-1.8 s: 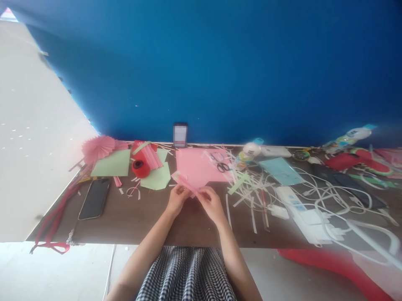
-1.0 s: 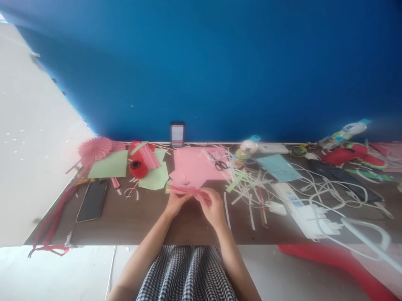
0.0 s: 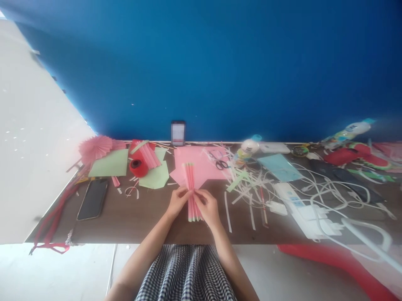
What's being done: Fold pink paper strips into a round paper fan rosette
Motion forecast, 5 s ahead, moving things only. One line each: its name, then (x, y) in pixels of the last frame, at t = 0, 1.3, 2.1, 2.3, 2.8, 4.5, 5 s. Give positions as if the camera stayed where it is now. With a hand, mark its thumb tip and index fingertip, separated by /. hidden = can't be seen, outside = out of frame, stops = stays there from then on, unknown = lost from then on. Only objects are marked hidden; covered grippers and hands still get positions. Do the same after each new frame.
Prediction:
narrow pleated pink paper strip: (192, 194) (196, 195) (189, 201) stops
left hand: (192, 190)/(196, 190) (191, 191)/(193, 188) (187, 193)/(191, 193) (180, 194)/(185, 195) (173, 193)/(180, 195) (166, 194)/(177, 186) (171, 195)/(177, 192)
right hand: (196, 195)/(193, 191) (197, 192)/(194, 188) (201, 192)/(198, 194) (203, 194)/(201, 197) (203, 195)/(201, 198) (211, 198)/(205, 198) (211, 199)/(207, 198)

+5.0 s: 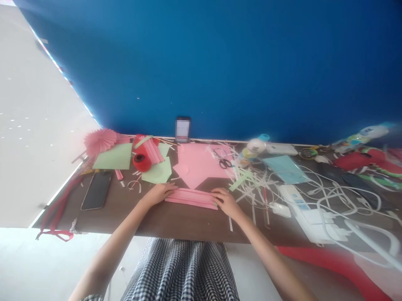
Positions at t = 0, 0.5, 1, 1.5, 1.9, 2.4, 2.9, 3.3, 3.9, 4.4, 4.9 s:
narrow pleated pink paper strip: (192, 198) (192, 196) (194, 198) (196, 190) (198, 194) (201, 190) (201, 196) (197, 197) stops
left hand: (173, 191)/(179, 188) (171, 190)/(179, 187) (179, 194)/(183, 192) (190, 187)/(192, 191) (194, 193)/(199, 200) (198, 194)/(202, 196) (202, 197)/(202, 206) (196, 199)/(205, 199) (197, 197)/(204, 198) (199, 196)/(201, 195) (200, 197)/(203, 197)
right hand: (213, 197)/(209, 195) (216, 197)/(210, 194) (216, 195)/(211, 196) (207, 194)/(209, 183) (202, 191)/(203, 187) (207, 190)/(209, 185) (215, 186)/(216, 185) (214, 185)/(226, 176) (206, 189)/(205, 186) (203, 184)/(205, 187) (206, 180)/(207, 182)

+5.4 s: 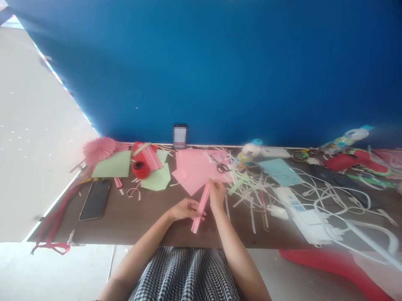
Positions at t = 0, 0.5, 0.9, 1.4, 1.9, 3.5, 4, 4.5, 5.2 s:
narrow pleated pink paper strip: (202, 207) (196, 199) (191, 197) (192, 188) (198, 186) (172, 193) (174, 184) stops
wide pleated pink paper with green edges: (150, 156) (150, 156) (150, 156) (150, 156) (150, 156) (145, 154) (169, 151) (182, 180) (179, 183)
left hand: (202, 215)/(206, 211) (199, 208)/(202, 201) (193, 197)/(194, 200) (195, 193)/(193, 198) (189, 194)/(191, 199) (181, 175)/(178, 177) (173, 169)/(177, 169) (175, 170)/(178, 172) (177, 173)/(181, 171)
right hand: (209, 178)/(213, 188) (199, 191)/(198, 189) (194, 193)/(191, 190) (194, 183)/(196, 184) (206, 176)/(208, 177) (147, 157)/(149, 154) (176, 154)/(174, 153) (185, 181)/(184, 179) (181, 183)/(178, 182)

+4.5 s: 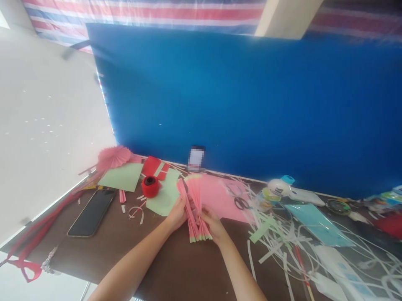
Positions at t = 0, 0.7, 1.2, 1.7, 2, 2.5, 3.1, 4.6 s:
narrow pleated pink paper strip: (188, 211) (187, 214) (187, 214) (188, 203) (188, 203) (189, 211) (190, 215) (177, 203)
wide pleated pink paper with green edges: (199, 209) (194, 211) (192, 212) (194, 201) (195, 202) (202, 206) (194, 211) (180, 199)
left hand: (188, 194)/(190, 197) (189, 198)/(193, 197) (193, 201)/(196, 201) (189, 197)/(190, 194) (189, 198)/(190, 195) (191, 205)/(191, 199) (192, 208)/(195, 205) (177, 192)/(175, 192)
right hand: (198, 211)/(196, 208) (193, 212)/(188, 210) (189, 218)/(184, 212) (192, 217)/(190, 207) (194, 216)/(197, 200) (200, 209)/(198, 213) (194, 215)/(186, 208) (192, 216)/(189, 206)

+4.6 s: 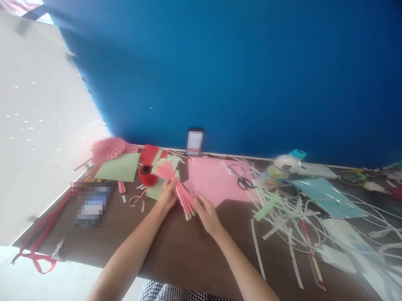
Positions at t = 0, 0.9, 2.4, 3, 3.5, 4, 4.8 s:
narrow pleated pink paper strip: (177, 189) (192, 216) (195, 204) (200, 201) (195, 206) (193, 208) (184, 212)
wide pleated pink paper with green edges: (179, 186) (195, 214) (193, 215) (203, 227) stops
left hand: (176, 178)/(174, 178) (200, 206)/(201, 213) (190, 207)/(186, 210) (191, 205)/(185, 216) (183, 209)/(178, 212) (175, 219)/(176, 217) (193, 194)/(191, 193)
right hand: (193, 201)/(189, 191) (210, 202)/(196, 195) (216, 207)/(216, 205) (215, 206)/(210, 191) (214, 205)/(215, 208) (218, 198)/(217, 199) (316, 218)/(310, 217)

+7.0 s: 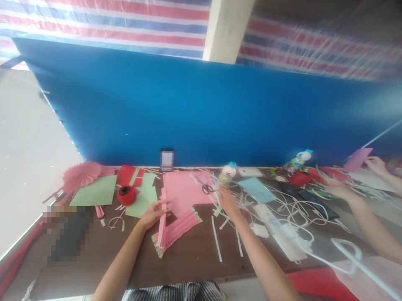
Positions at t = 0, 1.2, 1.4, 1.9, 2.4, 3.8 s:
narrow pleated pink paper strip: (163, 217) (167, 211) (171, 211) (168, 227) (168, 227) (179, 218)
thin white tape roll: (203, 180) (208, 181) (209, 181) (192, 196) (190, 206) (187, 223)
left hand: (167, 211)/(169, 203) (171, 193)/(173, 189) (177, 194)/(178, 190) (183, 198)/(186, 195) (181, 203)/(185, 200) (177, 196)/(179, 191)

